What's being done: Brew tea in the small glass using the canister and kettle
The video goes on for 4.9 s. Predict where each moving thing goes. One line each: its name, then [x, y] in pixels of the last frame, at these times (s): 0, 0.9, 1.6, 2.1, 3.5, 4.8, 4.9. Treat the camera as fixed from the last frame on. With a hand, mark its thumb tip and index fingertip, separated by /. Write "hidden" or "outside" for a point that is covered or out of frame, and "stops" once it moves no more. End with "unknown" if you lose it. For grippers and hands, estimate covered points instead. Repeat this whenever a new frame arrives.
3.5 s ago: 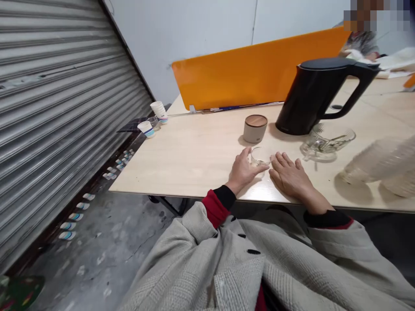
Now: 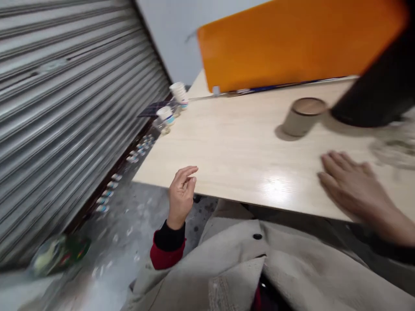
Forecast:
small clear plastic cup: hidden outside outside outside [297, 156] [287, 149] [285, 149]
left hand: [194, 178]/[199, 171] outside [402, 133]/outside [374, 146]/[384, 138] [244, 171]/[244, 166] stops

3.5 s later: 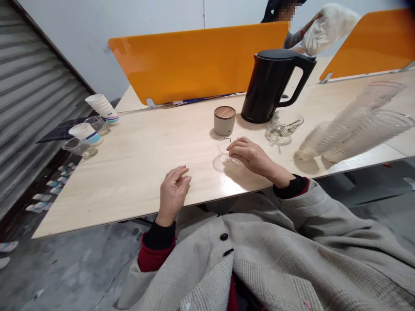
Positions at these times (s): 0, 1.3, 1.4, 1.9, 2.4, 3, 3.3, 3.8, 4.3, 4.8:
small clear plastic cup: [226, 152] [218, 148] stops
beige ceramic tea canister: [224, 123] [224, 123] [224, 123] [224, 123] [223, 122] [247, 149] [226, 171] [228, 170] [233, 173] [233, 175]
round wooden lid: [225, 112] [225, 112] [225, 112] [225, 112] [224, 112] [254, 141] [229, 163] [232, 163] [262, 155] [258, 159]
left hand: [190, 176]/[190, 171] [190, 178]/[192, 172] [191, 178]/[192, 173] [191, 178]/[192, 173] [189, 177]/[191, 173] [207, 181]/[201, 167] [237, 186]/[219, 155] [241, 181]/[222, 154] [242, 186]/[222, 156] [241, 187]/[221, 157]
right hand: [230, 154]/[228, 159] [226, 147]/[224, 154] [225, 147]/[223, 154] [233, 121]/[234, 105] [217, 114]/[222, 107] [241, 154]/[246, 121] [221, 176]/[222, 148] [226, 169]/[224, 147] [254, 159]/[258, 144] [251, 166]/[254, 150]

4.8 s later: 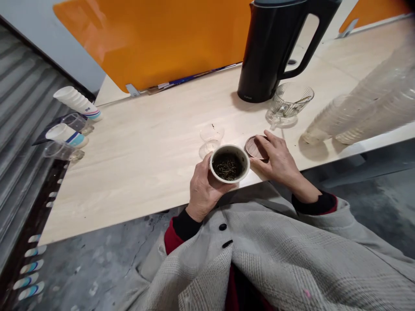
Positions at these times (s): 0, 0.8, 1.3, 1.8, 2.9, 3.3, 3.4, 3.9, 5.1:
long gold spoon: [296, 104] [296, 105] [284, 102] [245, 152] [244, 146] [241, 156] [243, 152] [245, 142] [235, 121]
right hand: [248, 157]/[253, 137] [287, 100]/[303, 87] [304, 85]/[295, 92] [279, 147]/[268, 148] [267, 127]/[266, 135] [255, 138]/[254, 147] [260, 131]/[261, 139] [268, 124]/[268, 128] [256, 110]/[256, 114]

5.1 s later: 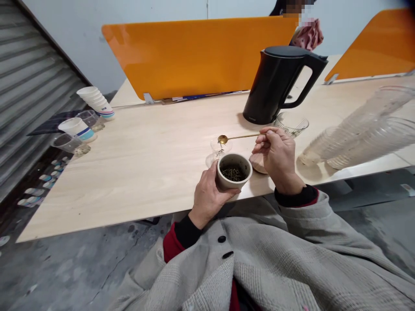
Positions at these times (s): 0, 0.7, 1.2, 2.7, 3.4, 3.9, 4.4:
round wooden lid: [258, 163] [258, 163] [258, 163] [265, 174] [261, 168] [232, 175] [234, 178]
long gold spoon: [244, 136] [290, 112] [273, 147] [292, 131] stops
right hand: [263, 129]/[263, 132] [323, 113]/[323, 114] [314, 145]/[305, 146] [265, 157]/[263, 143] [250, 174]/[247, 148] [225, 187]/[215, 163] [229, 190]/[220, 159]

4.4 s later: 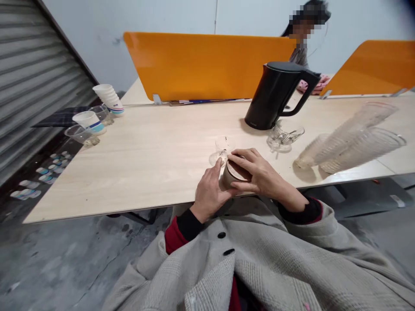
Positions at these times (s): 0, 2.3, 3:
beige ceramic tea canister: [233, 175] [218, 128] [218, 128]
round wooden lid: [239, 168] [219, 119] [219, 119]
black electric kettle: [274, 95] [272, 98] [265, 98]
left hand: [238, 188]/[223, 158] [213, 177]/[212, 168] [213, 177]/[212, 168]
right hand: [231, 184]/[225, 155] [298, 73]/[297, 75] [288, 82]/[290, 89]

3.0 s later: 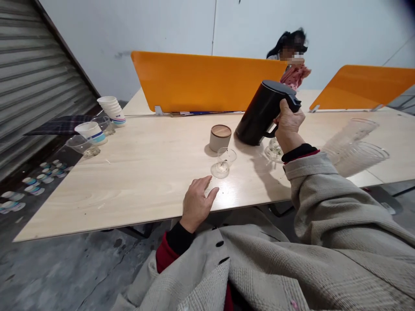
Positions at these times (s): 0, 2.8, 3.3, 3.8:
black electric kettle: [262, 112] [284, 169] [283, 167] [288, 156]
left hand: [216, 187]/[214, 179] [280, 189]/[268, 174] [279, 187]/[268, 175] [277, 182]/[259, 161]
right hand: [283, 99]/[285, 106] [285, 121]/[311, 138] [289, 120]/[307, 135] [331, 113]/[350, 127]

